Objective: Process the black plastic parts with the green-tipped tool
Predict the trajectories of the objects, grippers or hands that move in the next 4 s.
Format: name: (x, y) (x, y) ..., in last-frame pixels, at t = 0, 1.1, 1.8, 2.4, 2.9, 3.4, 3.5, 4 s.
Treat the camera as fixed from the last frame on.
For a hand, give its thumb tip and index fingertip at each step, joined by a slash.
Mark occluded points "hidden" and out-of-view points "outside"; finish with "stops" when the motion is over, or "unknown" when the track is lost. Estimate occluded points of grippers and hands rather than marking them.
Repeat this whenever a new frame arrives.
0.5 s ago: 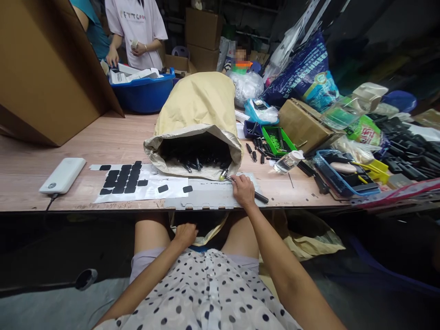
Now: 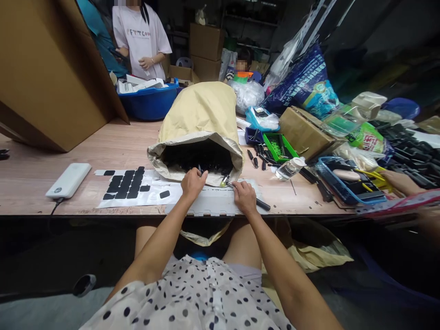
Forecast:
green-tipped tool with black handle: (247, 194) (248, 196) (228, 206) (244, 196) stops
black plastic part: (199, 171) (201, 192) (202, 191) (202, 192) (206, 197) (198, 224) hidden hidden
left hand: (207, 173)/(203, 178) (201, 194)/(202, 191) (202, 194)/(202, 192) (202, 196)/(203, 191) (206, 201)/(207, 199) (198, 225)/(202, 220) (198, 228)/(202, 222) (192, 171)/(193, 171)
right hand: (236, 188)/(231, 184) (234, 186)/(230, 183) (217, 196)/(209, 189) (232, 187)/(227, 183) stops

